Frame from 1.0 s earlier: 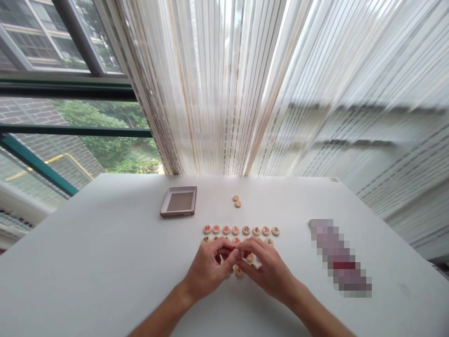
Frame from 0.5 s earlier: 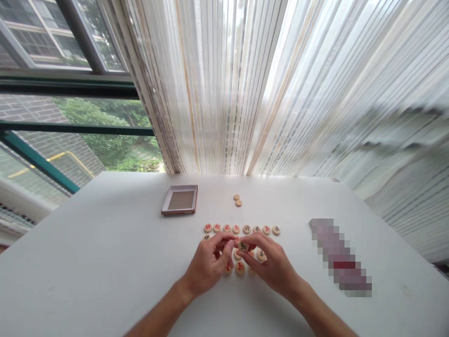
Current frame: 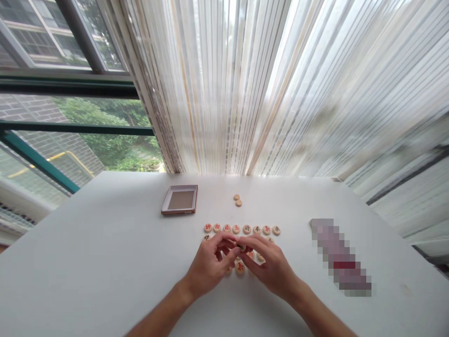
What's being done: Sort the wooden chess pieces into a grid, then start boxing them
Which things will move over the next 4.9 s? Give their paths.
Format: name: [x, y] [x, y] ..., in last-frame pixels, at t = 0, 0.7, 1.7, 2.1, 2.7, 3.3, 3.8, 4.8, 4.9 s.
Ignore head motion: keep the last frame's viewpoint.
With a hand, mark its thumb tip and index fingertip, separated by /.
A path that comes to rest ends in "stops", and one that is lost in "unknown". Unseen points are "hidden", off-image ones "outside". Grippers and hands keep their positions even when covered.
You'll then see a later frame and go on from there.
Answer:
round wooden chess piece with dark character: [241, 246] [240, 245] [239, 252] [240, 253] [239, 247] [251, 233] [277, 222] [281, 243] [281, 243]
left hand: [241, 251]/[238, 243] [239, 253]/[241, 241] [241, 259]/[242, 252] [242, 258]/[243, 251] [239, 255]/[241, 244] [236, 252]/[237, 246] [221, 234]/[223, 230] [213, 224]/[215, 223] [211, 220]/[213, 220]
right hand: [242, 253]/[235, 242] [244, 249]/[239, 241] [240, 252]/[241, 256] [242, 250]/[239, 252] [245, 250]/[237, 243] [253, 236]/[253, 232] [276, 221]/[276, 219] [285, 236]/[284, 237] [287, 235]/[285, 236]

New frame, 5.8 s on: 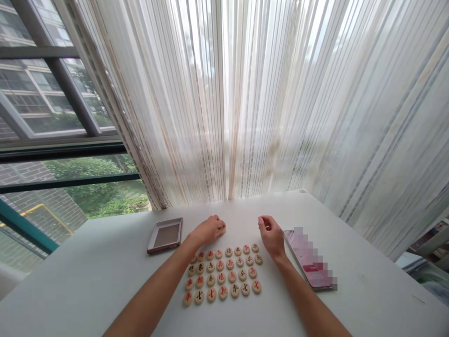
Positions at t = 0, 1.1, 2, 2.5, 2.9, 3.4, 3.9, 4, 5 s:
left hand: [224, 232]/[226, 231] [235, 230]/[238, 226] [218, 269]/[215, 259] [217, 270]/[217, 269] [220, 270]/[221, 259] stops
right hand: [261, 218]/[259, 220] [254, 226]/[250, 225] [224, 266]/[216, 260] [221, 262]/[221, 256] [223, 262]/[224, 258] [221, 265]/[221, 262] [223, 262]/[223, 257] stops

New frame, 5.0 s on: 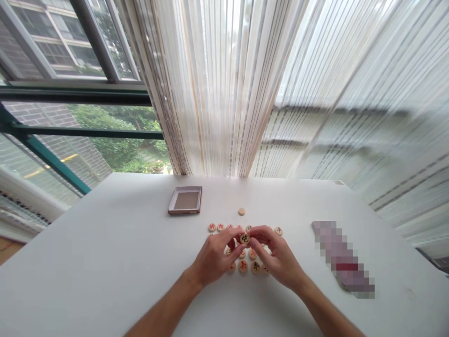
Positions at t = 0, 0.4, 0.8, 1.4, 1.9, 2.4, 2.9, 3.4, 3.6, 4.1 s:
left hand: [243, 247]/[246, 234] [244, 248]/[248, 234] [247, 252]/[250, 241] [247, 251]/[249, 243] [244, 248]/[247, 235] [243, 244]/[247, 230] [245, 243]/[246, 234] [250, 251]/[244, 247] [248, 247]/[245, 247] [241, 240]/[247, 240]
right hand: [251, 240]/[247, 236] [250, 244]/[247, 238] [248, 246]/[249, 244] [248, 242]/[249, 245] [252, 239]/[246, 234] [251, 241]/[246, 232] [248, 246]/[245, 237] [246, 253]/[241, 247] [245, 253]/[242, 248] [247, 248]/[242, 238]

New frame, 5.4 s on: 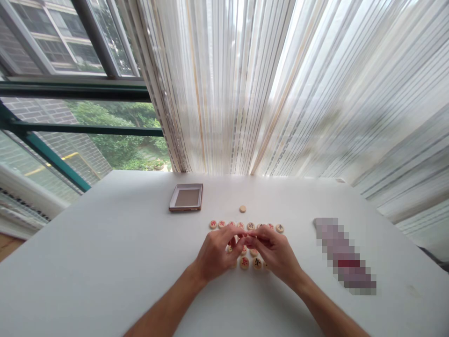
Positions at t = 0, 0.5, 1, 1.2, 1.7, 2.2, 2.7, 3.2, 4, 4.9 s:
round wooden chess piece with dark character: [246, 237] [247, 236] [246, 235] [247, 232] [243, 234] [247, 240] [249, 234] [246, 232] [249, 239] [268, 219]
left hand: [243, 240]/[247, 235] [247, 243]/[248, 235] [245, 242]/[246, 232] [245, 237]/[245, 228] [247, 239]/[243, 232] [246, 237]/[246, 237] [244, 236]/[246, 230] [245, 238]/[245, 228] [247, 247]/[251, 237] [211, 211]/[218, 211]
right hand: [249, 240]/[249, 239] [252, 236]/[246, 231] [251, 238]/[244, 228] [251, 237]/[244, 226] [248, 245]/[242, 231] [247, 247]/[243, 238] [248, 243]/[245, 231] [249, 240]/[245, 228] [246, 241]/[248, 236] [273, 224]/[267, 215]

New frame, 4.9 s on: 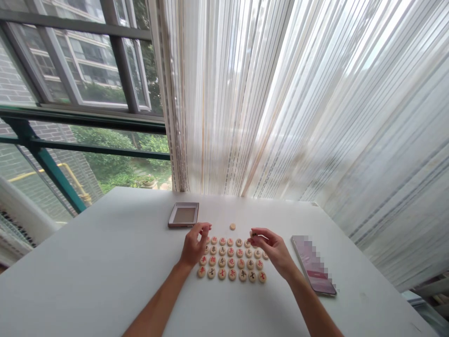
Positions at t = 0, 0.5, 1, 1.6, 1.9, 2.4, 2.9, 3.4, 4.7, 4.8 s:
round wooden chess piece with dark character: [252, 233] [271, 263] [269, 265] stops
round wooden chess piece with dark character: [232, 227] [232, 227] [232, 227] [232, 227] [232, 227] [232, 227] [232, 227] hidden [237, 300] [236, 300]
left hand: [207, 227]/[212, 228] [202, 222]/[207, 224] [201, 222]/[206, 224] [202, 222]/[207, 225] [202, 222]/[207, 225] [201, 222]/[206, 225] [224, 224]/[225, 218] [239, 227]/[239, 221] [235, 309]/[235, 303] [235, 310]/[237, 305]
right hand: [255, 237]/[252, 231] [272, 260]/[270, 263] [271, 260]/[270, 261] [268, 269]/[267, 266] [272, 266]/[267, 257] [274, 267]/[269, 256] [277, 263]/[273, 258] [281, 261]/[275, 257] [243, 302]/[238, 296] [241, 301]/[236, 299]

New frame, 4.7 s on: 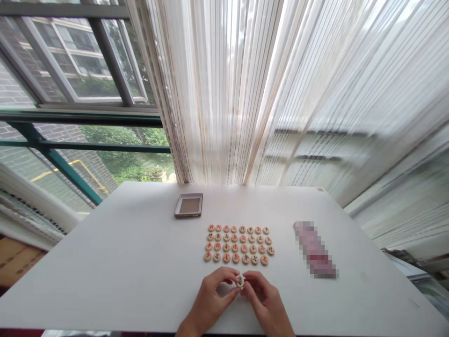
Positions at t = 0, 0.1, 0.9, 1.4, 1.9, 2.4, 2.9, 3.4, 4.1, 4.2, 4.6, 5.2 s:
left hand: [238, 289]/[239, 284] [238, 289]/[240, 285] [239, 288]/[239, 282] [241, 292]/[241, 281] [240, 294]/[242, 280] [240, 294]/[239, 283] [238, 291]/[241, 276] [238, 288]/[241, 274] [237, 291]/[242, 280] [236, 292]/[242, 281] [238, 292]/[241, 280] [238, 287]/[241, 275]

